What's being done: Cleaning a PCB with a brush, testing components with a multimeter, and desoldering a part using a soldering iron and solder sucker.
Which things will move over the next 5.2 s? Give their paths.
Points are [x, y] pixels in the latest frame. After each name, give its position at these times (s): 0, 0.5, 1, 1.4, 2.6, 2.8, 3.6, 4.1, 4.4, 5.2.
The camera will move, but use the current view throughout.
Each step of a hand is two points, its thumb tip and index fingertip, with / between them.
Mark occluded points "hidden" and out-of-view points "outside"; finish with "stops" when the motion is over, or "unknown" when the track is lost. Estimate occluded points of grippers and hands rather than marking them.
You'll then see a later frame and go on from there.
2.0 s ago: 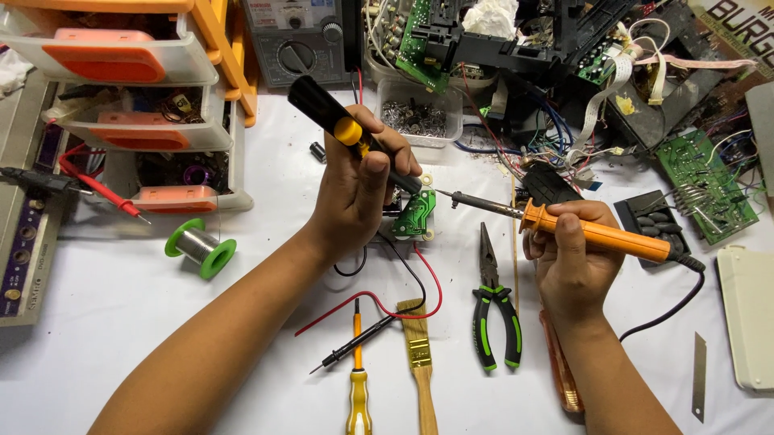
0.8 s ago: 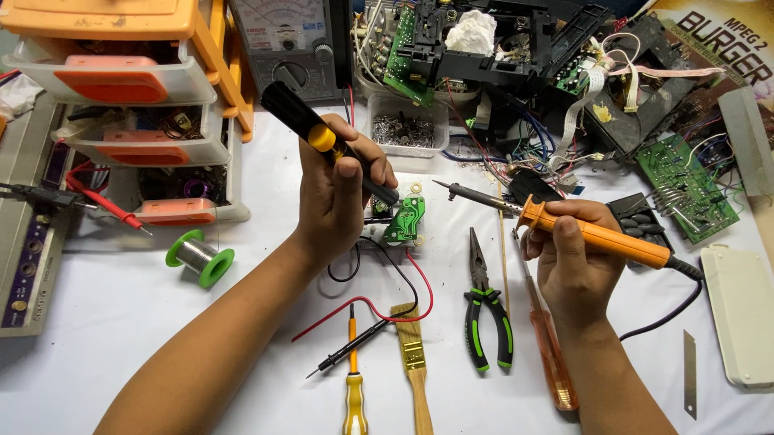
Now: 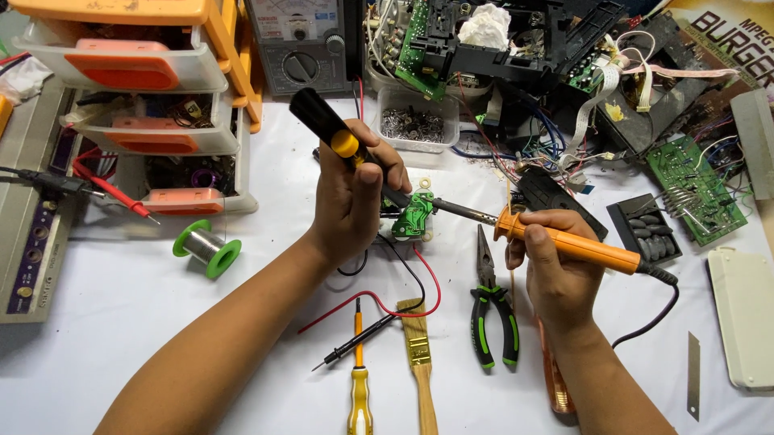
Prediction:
orange soldering iron: [526, 231] [525, 231] [541, 235] [548, 242] [540, 245] [539, 247] [540, 245] [542, 240] [541, 240] [536, 228]
black and yellow solder sucker: [354, 152] [357, 154] [344, 145] [327, 155] [321, 232] [322, 233] [325, 231] [321, 230] stops
left hand: [366, 170]/[377, 147] [374, 171]/[381, 151] [358, 164]/[370, 140] [355, 195]/[362, 145] [336, 250]/[340, 220] [338, 247]/[342, 218] [341, 246]/[344, 220] [339, 246]/[343, 219] [330, 244]/[338, 216] [338, 242]/[342, 214]
right hand: [535, 229]/[525, 221] [535, 227]/[525, 222] [551, 227]/[537, 225] [557, 228]/[544, 233] [552, 231]/[533, 237] [552, 231]/[532, 237] [551, 230]/[532, 236] [554, 227]/[535, 234] [552, 224]/[532, 232] [548, 214]/[531, 219]

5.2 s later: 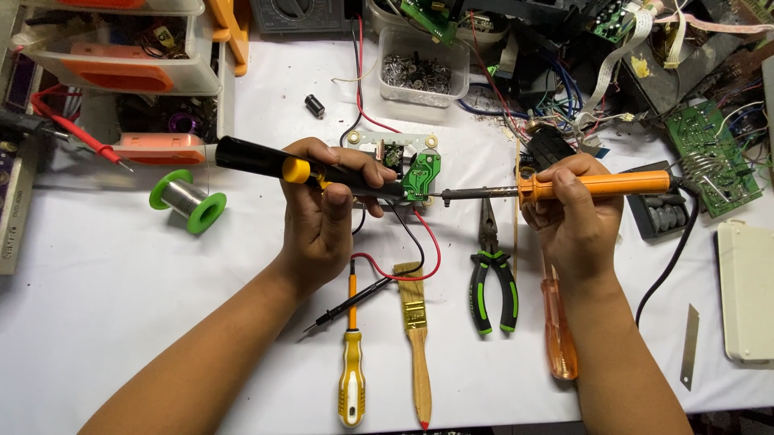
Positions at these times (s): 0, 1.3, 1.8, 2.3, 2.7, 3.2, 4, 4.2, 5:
orange soldering iron: [549, 190] [543, 182] [542, 181] stops
right hand: [564, 174]/[544, 180] [558, 166]/[541, 174] [557, 166]/[538, 173] [556, 163]/[537, 171] [553, 158]/[534, 168] [551, 154]/[531, 167] [550, 152]/[530, 167] [552, 156]/[538, 171] [551, 157]/[541, 171]

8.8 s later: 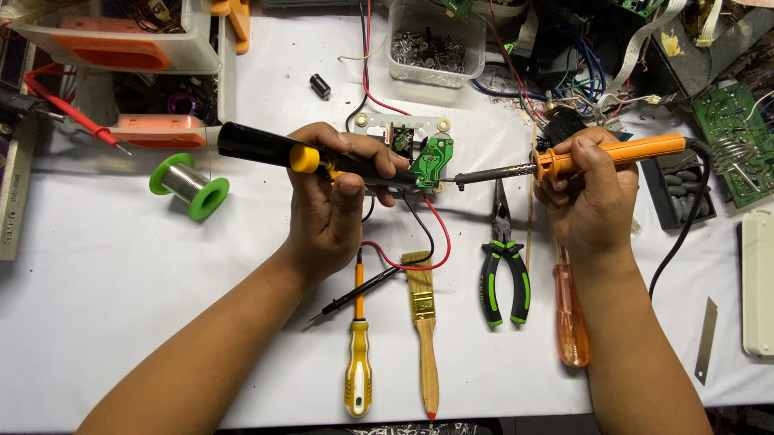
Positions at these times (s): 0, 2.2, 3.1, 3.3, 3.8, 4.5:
orange soldering iron: [564, 162] outside outside stops
black and yellow solder sucker: [322, 161] [212, 144] [78, 100] [67, 63] [169, 130] [203, 149]
left hand: [348, 180]/[344, 153] [223, 159]/[232, 118] [85, 111]/[111, 64] [109, 94]/[110, 25] [211, 152]/[197, 106] [246, 174]/[228, 131]
right hand: [579, 143]/[566, 156] outside outside [738, 265]/[734, 278] [615, 273]/[613, 243] [576, 206]/[575, 150]

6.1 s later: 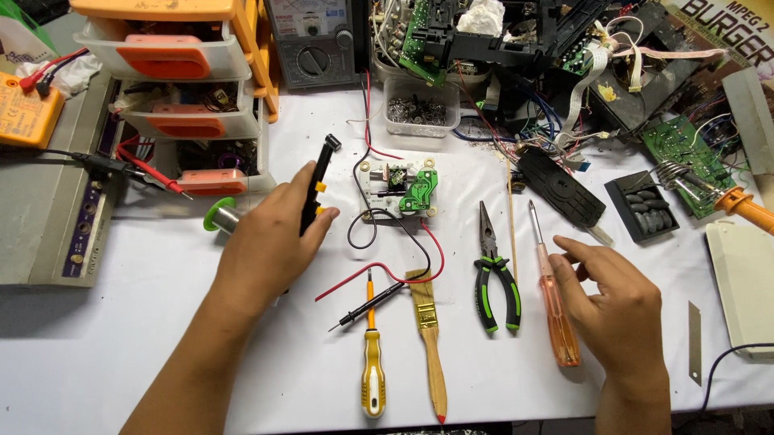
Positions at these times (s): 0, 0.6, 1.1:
black and yellow solder sucker: [308, 211] [310, 203] [315, 190]
left hand: [332, 216]/[309, 165] [328, 225]/[298, 181] [331, 222]/[311, 172]
right hand: [557, 257]/[556, 244] [550, 262]/[551, 248] [558, 308]/[557, 294]

